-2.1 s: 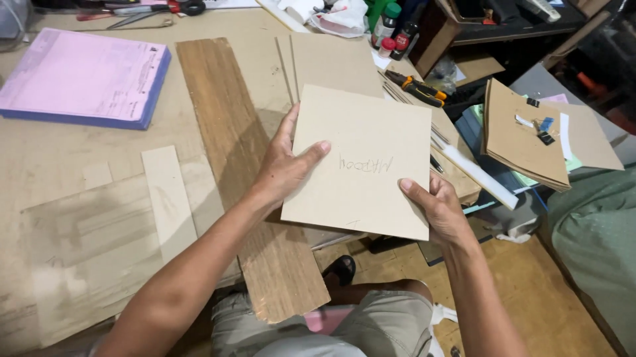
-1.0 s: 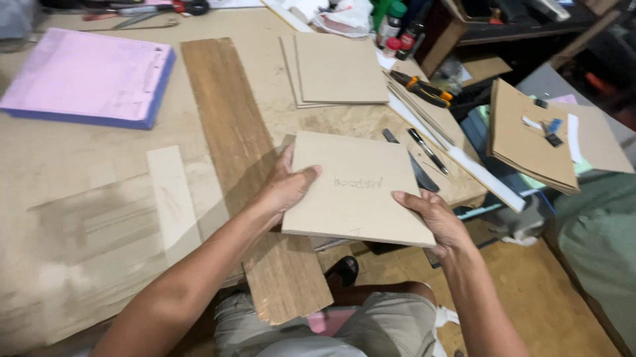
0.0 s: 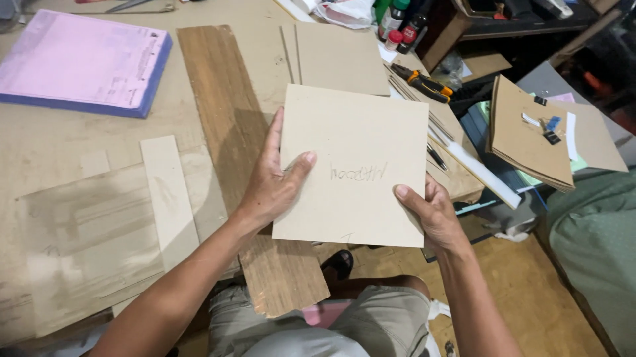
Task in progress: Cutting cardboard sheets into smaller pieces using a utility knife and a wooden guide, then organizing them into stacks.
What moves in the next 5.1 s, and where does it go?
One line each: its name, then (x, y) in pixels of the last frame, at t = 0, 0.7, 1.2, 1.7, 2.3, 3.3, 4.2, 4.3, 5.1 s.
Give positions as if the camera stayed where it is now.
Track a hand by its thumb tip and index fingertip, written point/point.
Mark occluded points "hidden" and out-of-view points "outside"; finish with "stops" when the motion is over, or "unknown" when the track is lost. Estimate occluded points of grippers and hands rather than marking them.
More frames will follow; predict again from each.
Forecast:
cardboard sheets marked MAROON: (353, 167) (361, 167) (393, 173) (331, 172) (335, 179) (407, 211) (399, 170) (395, 161) (352, 146)
left hand: (310, 154)/(281, 106) (309, 149)/(300, 111) (270, 120)/(313, 134) (288, 140)/(298, 111) (299, 149)/(303, 109) (303, 168)/(311, 167) (350, 164)/(318, 126) (349, 156)/(306, 114) (312, 148)/(269, 109)
right hand: (390, 185)/(394, 176) (458, 209)/(458, 179) (455, 210)/(456, 199) (351, 206)/(360, 232) (353, 215)/(354, 211) (477, 219)/(477, 180) (462, 172)/(471, 145) (453, 166)/(459, 142) (395, 145)/(387, 134)

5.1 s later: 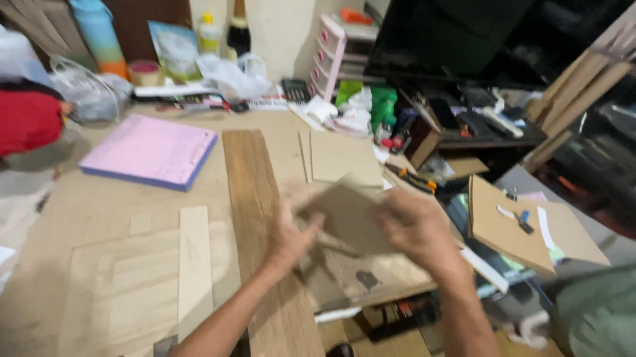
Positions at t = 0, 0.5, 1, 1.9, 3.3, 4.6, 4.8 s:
cardboard sheets marked MAROON: (350, 218) (375, 208) (372, 232) (380, 227) (376, 225) (368, 234) (368, 235)
left hand: (320, 218)/(289, 189) (348, 211)/(332, 199) (350, 220)/(340, 207) (350, 219)/(347, 199) (345, 222)/(338, 213) (344, 223)/(323, 196) (333, 224)/(318, 198)
right hand: (382, 218)/(376, 210) (432, 256)/(450, 230) (407, 245)/(415, 230) (397, 252)/(404, 238) (401, 255)/(402, 263) (400, 243)/(402, 243) (402, 241)/(406, 240)

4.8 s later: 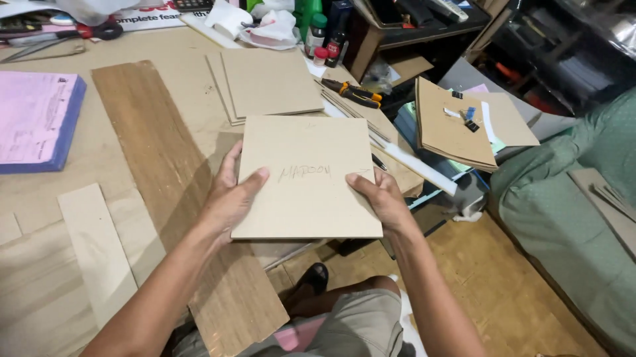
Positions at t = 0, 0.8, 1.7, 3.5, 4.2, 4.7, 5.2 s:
cardboard sheets marked MAROON: (306, 176) (319, 160) (323, 155) (192, 259) (153, 241) (144, 243) (154, 240)
left hand: (261, 173)/(239, 143) (287, 160)/(277, 143) (284, 156)/(276, 144) (172, 212)/(170, 197) (145, 198)/(140, 179) (142, 199)/(136, 174) (162, 203)/(169, 191)
right hand: (344, 176)/(349, 172) (347, 175)/(357, 158) (351, 164)/(359, 156) (270, 308)/(247, 298) (195, 321)/(186, 297) (186, 288)/(183, 269) (192, 286)/(187, 264)

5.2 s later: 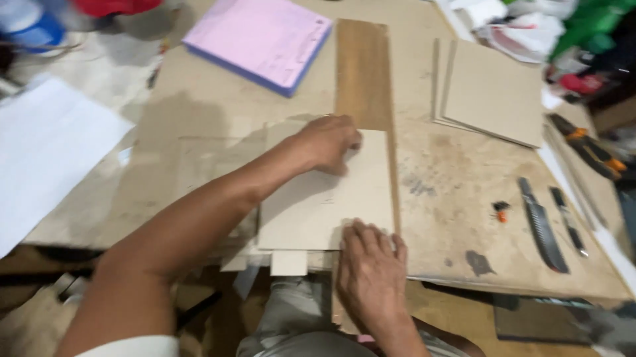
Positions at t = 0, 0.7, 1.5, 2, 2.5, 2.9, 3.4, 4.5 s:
left hand: (341, 161)/(351, 153) (347, 181)/(355, 142) (350, 205)/(359, 145) (334, 183)/(329, 168) (297, 258)/(286, 235) (269, 258)/(268, 240) (277, 235)/(276, 224) (267, 156)/(272, 117)
right hand: (343, 250)/(345, 229) (336, 265)/(327, 236) (335, 266)/(329, 236) (354, 188)/(357, 165) stops

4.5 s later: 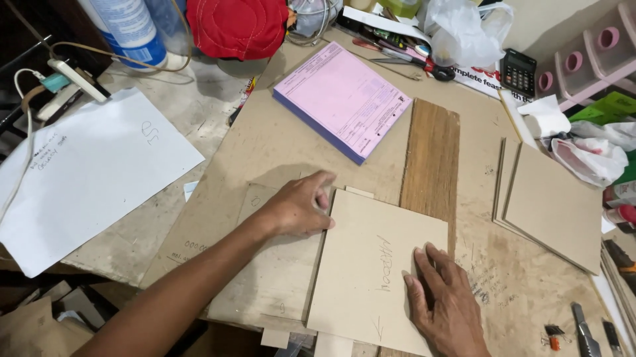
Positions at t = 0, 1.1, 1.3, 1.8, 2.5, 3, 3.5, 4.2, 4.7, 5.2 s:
black and gray utility knife: (588, 339) (588, 339) (588, 339) (588, 339) (590, 355) outside (465, 293) (441, 256) (443, 254) (434, 310)
left hand: (331, 225)/(339, 183) (326, 296)/(350, 213) (353, 328)/(366, 232) (390, 310)/(398, 237) (424, 330)/(418, 243) (430, 335)/(434, 235) (427, 338)/(431, 235) (414, 332)/(430, 236) (413, 333)/(431, 235) (419, 336)/(429, 235)
right hand: (409, 281)/(417, 251) (400, 285)/(417, 252) (403, 283)/(418, 249) (402, 280)/(419, 252) outside/(606, 353) outside (463, 309)/(478, 279) (440, 272)/(453, 243) (446, 268)/(452, 241) (435, 341)/(444, 301)

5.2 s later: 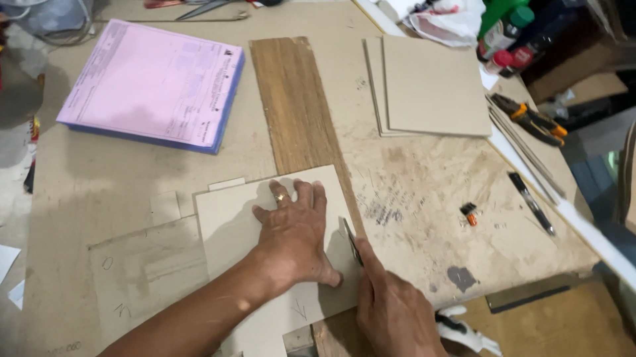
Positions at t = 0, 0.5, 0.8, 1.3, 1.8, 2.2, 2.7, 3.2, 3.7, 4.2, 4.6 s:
black and gray utility knife: (355, 250) (384, 316) (383, 331) (372, 228) (340, 194) (338, 195) (370, 271) (382, 327) (355, 210) (338, 198) (343, 199)
right hand: (362, 279)/(359, 237) (392, 349)/(385, 321) outside/(387, 342) (368, 254)/(372, 218) (342, 216)/(342, 180) (342, 208)/(338, 178) (366, 304)/(362, 257) outside/(379, 347) (354, 229)/(354, 193) (341, 215)/(341, 179) (346, 208)/(340, 186)

